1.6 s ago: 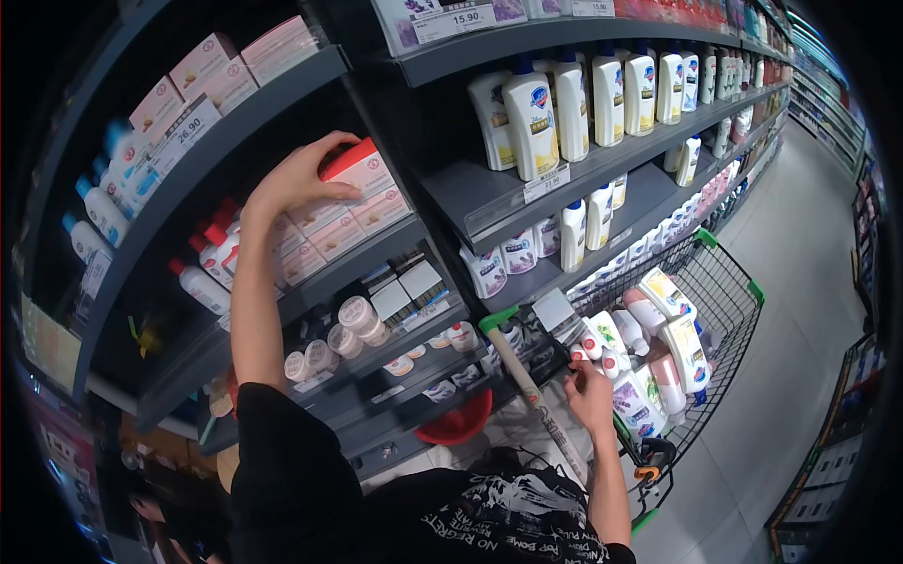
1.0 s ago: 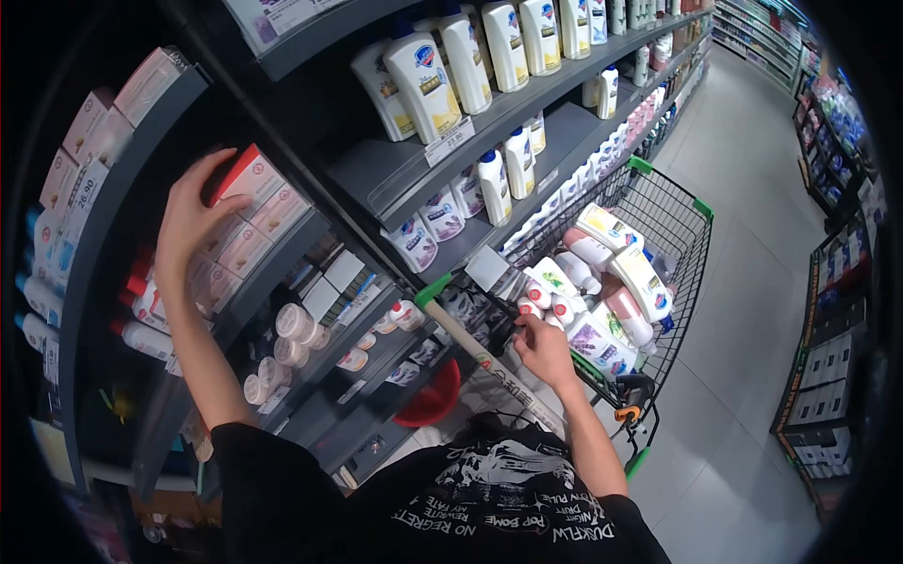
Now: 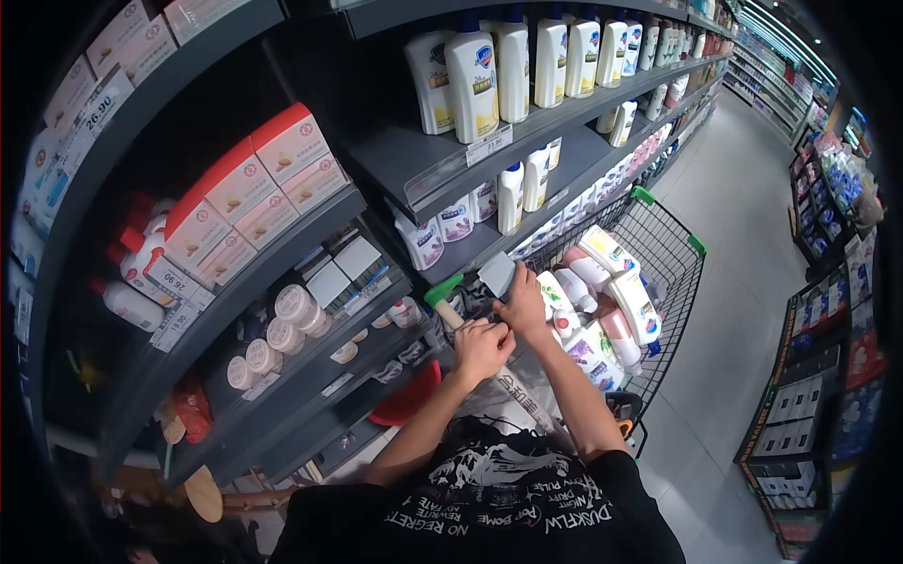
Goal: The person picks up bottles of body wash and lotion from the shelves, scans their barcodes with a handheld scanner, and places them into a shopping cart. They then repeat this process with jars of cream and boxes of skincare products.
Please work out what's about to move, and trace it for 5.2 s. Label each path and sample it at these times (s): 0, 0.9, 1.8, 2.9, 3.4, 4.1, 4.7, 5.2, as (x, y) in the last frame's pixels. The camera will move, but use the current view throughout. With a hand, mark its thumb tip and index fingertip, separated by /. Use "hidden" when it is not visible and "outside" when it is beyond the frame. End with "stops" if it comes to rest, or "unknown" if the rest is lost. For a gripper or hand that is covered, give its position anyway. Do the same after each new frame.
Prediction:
dark box with silver top: (498, 276) (466, 318) (346, 245) stops
dark box with silver top: (517, 293) (517, 293) (517, 293) (524, 289) (518, 288) (433, 325) (319, 283) (323, 275)
left hand: (510, 335)/(497, 343) (487, 337)/(449, 304) (358, 254)/(327, 231) (523, 299)/(512, 271) (519, 302)/(506, 263) (440, 350)/(414, 296) (325, 295)/(297, 256) (325, 278)/(304, 245)
right hand: (496, 305)/(521, 265) (469, 348)/(493, 306) (468, 355)/(476, 329) (469, 359)/(477, 344) (470, 362)/(480, 351) stops

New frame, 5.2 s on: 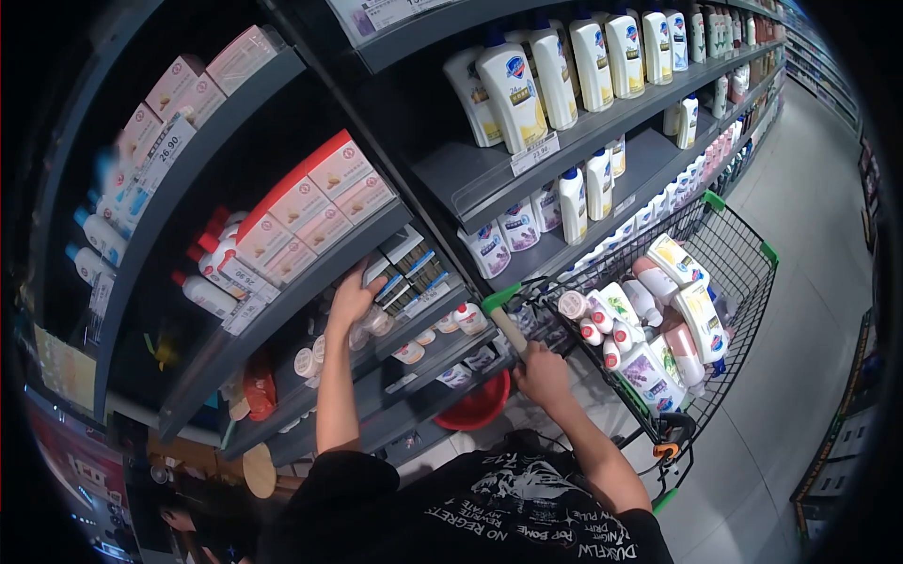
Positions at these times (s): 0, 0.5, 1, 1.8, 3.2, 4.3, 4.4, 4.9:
white lotion bottle with red cap: (600, 317) (600, 317) (600, 317) (600, 317) (503, 336) (454, 379) (437, 368) (443, 330)
left hand: (384, 282)/(367, 253) (397, 274)/(377, 242) (406, 265)/(396, 245) (573, 313)/(578, 293) (482, 293)/(482, 284) (425, 366)/(438, 366) (420, 359)/(426, 358) (443, 322)/(440, 324)
right hand: (518, 368)/(533, 357) (517, 368)/(532, 355) (519, 369)/(533, 355) (519, 368)/(532, 355) (507, 366)/(526, 325) (500, 383)/(500, 364) stops

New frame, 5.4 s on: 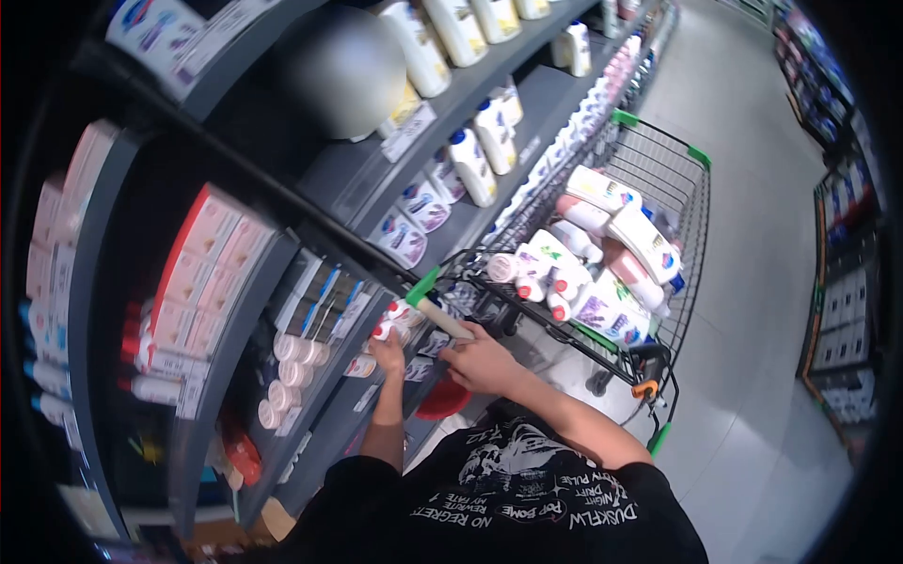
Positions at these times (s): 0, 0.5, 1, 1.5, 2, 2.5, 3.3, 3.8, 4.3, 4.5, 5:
white lotion bottle with red cap: (569, 285) (569, 285) (573, 288) (533, 264) (385, 373) (362, 365) (372, 354) stops
white lotion bottle with red cap: (559, 306) (559, 306) (559, 306) (559, 306) (559, 306) (559, 306) (559, 306) (559, 306) (563, 293) (569, 284) (440, 260)
left hand: (394, 327)/(375, 329) (447, 287)/(448, 279) (566, 298)/(567, 281) (510, 262)/(504, 257) (365, 383)/(357, 380) (357, 373)/(350, 376) (371, 358)/(359, 365) (435, 287)/(435, 282) (566, 329)/(568, 298) (565, 307)/(569, 294) (413, 269)/(401, 264)
right hand: (456, 371)/(449, 361) (455, 371)/(450, 362) (459, 367)/(439, 358) (454, 371)/(444, 359) (456, 377)/(449, 365) (459, 376)/(454, 365) (457, 372)/(455, 366) (460, 373)/(451, 365) (479, 328)/(480, 335) (455, 339)/(463, 320) (462, 376)/(456, 368)

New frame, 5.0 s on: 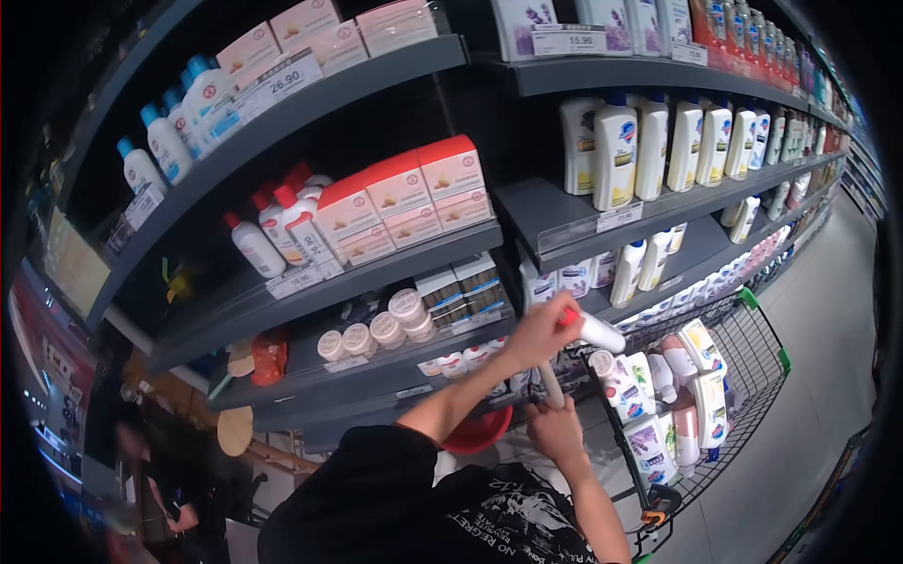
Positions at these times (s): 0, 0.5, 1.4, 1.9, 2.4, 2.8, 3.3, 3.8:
white lotion bottle with red cap: (594, 330) (255, 265) (257, 244) (273, 240) stops
white lotion bottle with red cap: hidden hidden hidden hidden (617, 386) (613, 381) (582, 321) (214, 294)
left hand: (581, 324)/(572, 314) (201, 268)/(206, 262) (257, 205)/(245, 207) (320, 202)/(307, 195) (631, 395)/(637, 373) (613, 385)/(615, 383) (548, 314)/(549, 301) (170, 303)/(173, 297)
right hand: (533, 427)/(534, 418) (535, 420)/(534, 417) (535, 421)/(534, 415) (534, 422)/(533, 413) (536, 428)/(533, 416) (535, 402)/(543, 377) (534, 428)/(534, 416) (532, 428)/(532, 413)

